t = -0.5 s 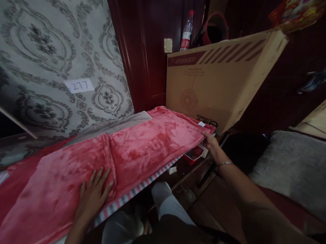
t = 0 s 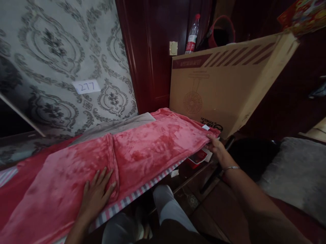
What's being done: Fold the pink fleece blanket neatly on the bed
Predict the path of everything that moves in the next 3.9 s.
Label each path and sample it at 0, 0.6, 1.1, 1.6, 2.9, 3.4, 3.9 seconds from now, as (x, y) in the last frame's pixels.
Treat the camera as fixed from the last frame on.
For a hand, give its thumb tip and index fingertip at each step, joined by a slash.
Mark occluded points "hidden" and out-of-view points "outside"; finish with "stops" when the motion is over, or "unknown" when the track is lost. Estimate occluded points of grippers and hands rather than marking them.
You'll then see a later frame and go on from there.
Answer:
pink fleece blanket: (113, 165) (115, 162) (118, 160) (112, 168) (121, 170) (119, 169) (112, 171)
left hand: (110, 183)/(111, 172) (163, 141)/(159, 132) (164, 138)/(161, 135) unknown
right hand: (205, 136)/(207, 135) (203, 137)/(205, 135) (202, 132)/(202, 131) (163, 155)/(153, 145) (139, 185)/(123, 178) (132, 190)/(119, 186) (178, 162)/(176, 152)

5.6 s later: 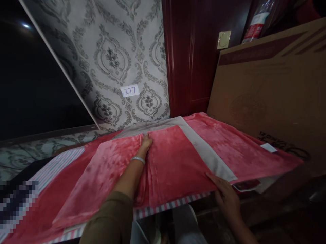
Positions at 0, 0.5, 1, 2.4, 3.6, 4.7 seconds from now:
left hand: (153, 140)/(150, 133) (159, 142)/(155, 133) (171, 158)/(166, 146) (163, 141)/(160, 136) (162, 150)/(161, 143) (154, 162)/(157, 154)
right hand: (217, 188)/(207, 175) (217, 187)/(206, 173) (219, 180)/(209, 169) (172, 146)/(172, 138) (160, 182)/(159, 169) (157, 186)/(155, 173)

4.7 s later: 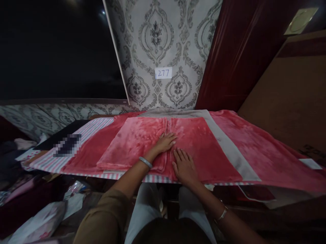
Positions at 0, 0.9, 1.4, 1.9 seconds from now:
left hand: (174, 143)/(177, 137) (160, 166)/(162, 159) (158, 167)/(162, 162) (159, 170)/(165, 165)
right hand: (174, 162)/(174, 152) (169, 152)/(165, 147) (162, 138)/(162, 132) (163, 139)/(165, 131)

